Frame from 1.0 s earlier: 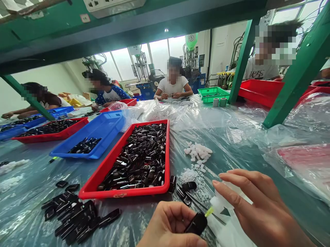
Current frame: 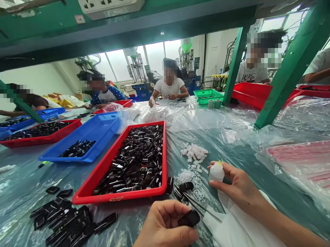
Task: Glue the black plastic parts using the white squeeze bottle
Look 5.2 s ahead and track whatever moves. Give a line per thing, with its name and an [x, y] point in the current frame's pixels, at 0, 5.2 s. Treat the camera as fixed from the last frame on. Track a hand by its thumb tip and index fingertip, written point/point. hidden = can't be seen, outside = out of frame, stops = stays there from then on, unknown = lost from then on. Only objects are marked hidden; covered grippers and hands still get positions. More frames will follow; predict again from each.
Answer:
left hand: [205, 230]/[193, 219] [180, 215]/[183, 215]

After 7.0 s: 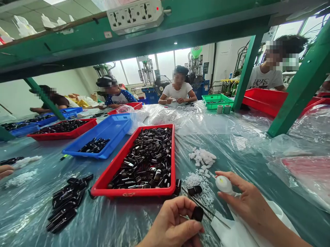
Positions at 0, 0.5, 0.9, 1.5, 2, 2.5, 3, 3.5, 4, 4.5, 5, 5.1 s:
white squeeze bottle: [224, 185] [225, 195] [224, 196] [225, 201] [226, 203] [227, 207] stops
black plastic part: [197, 215] [201, 221] [202, 224] [204, 226] [206, 229] [207, 231] [208, 233] [208, 235] [208, 233] [207, 229] [205, 233] [205, 233]
left hand: [206, 221]/[198, 215] [208, 234]/[203, 221] [208, 234]/[203, 224] [212, 238]/[204, 224] [212, 240]/[206, 228] [218, 239]/[209, 231] outside/[211, 236] outside/[211, 237] [213, 233]/[208, 230] [209, 234]/[206, 219] outside/[206, 231] outside/[206, 234]
right hand: [220, 189]/[214, 175] [240, 190]/[217, 179] [240, 187]/[217, 181] [241, 193]/[217, 186] [242, 197]/[219, 189] [243, 199]/[219, 190] [242, 195]/[220, 191] [243, 196]/[221, 193] [244, 195]/[221, 192] [243, 193]/[222, 189] [245, 195]/[222, 189] [244, 197]/[221, 189]

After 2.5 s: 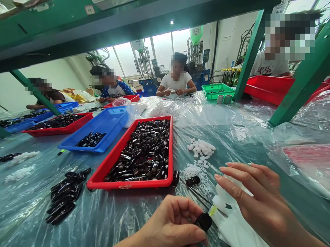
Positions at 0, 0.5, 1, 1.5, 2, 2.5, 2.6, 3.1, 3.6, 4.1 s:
left hand: [214, 232]/[206, 222] [215, 240]/[207, 226] [215, 240]/[208, 227] [209, 224]/[205, 220] [205, 225]/[203, 210] [207, 243]/[202, 221] [208, 244]/[203, 224] [210, 246]/[204, 226] stops

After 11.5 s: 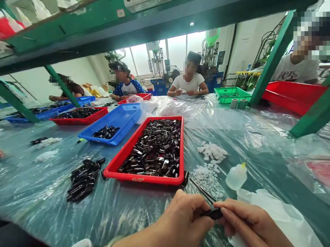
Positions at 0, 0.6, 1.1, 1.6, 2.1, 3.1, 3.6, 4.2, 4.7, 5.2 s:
white squeeze bottle: [237, 177] [237, 177] [232, 176] [237, 186] [238, 187] [243, 195] [247, 195] stops
black plastic part: [212, 214] [205, 195] [209, 199] [214, 206] [215, 208] [220, 214] [222, 217] [223, 219] [224, 220] [222, 217]
left hand: [211, 221]/[212, 227] [212, 200]/[202, 197] [221, 209]/[205, 201] [223, 217]/[209, 209] [223, 217]/[210, 209] [229, 228]/[215, 217] [229, 228]/[216, 219] [229, 228]/[216, 219] [228, 227]/[216, 220] [227, 226]/[218, 218]
right hand: [221, 208]/[211, 216] [225, 216]/[218, 218] [228, 180]/[224, 168] [252, 186]/[229, 171] [259, 182]/[230, 172] [259, 186]/[235, 179] [262, 185]/[236, 180] [265, 187]/[236, 183] [265, 188]/[239, 183] [264, 185]/[239, 182]

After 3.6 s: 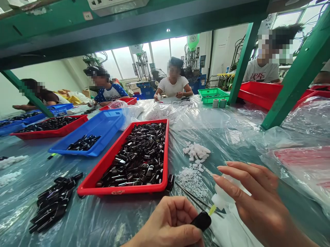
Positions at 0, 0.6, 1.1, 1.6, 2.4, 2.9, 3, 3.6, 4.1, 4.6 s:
left hand: [207, 232]/[198, 224] [207, 232]/[199, 224] [207, 231]/[199, 225] [205, 230]/[200, 222] [205, 234]/[202, 217] [208, 237]/[204, 222] [208, 238]/[204, 221] [208, 242]/[207, 224] [209, 242]/[208, 228] [206, 237]/[202, 223]
right hand: [236, 182]/[214, 181] [238, 184]/[214, 183] [238, 184]/[216, 184] [236, 183]/[216, 183] [236, 182]/[215, 178] [238, 185]/[216, 180] [238, 185]/[216, 180] [239, 189]/[216, 183] [237, 190]/[214, 183] [238, 180]/[214, 180]

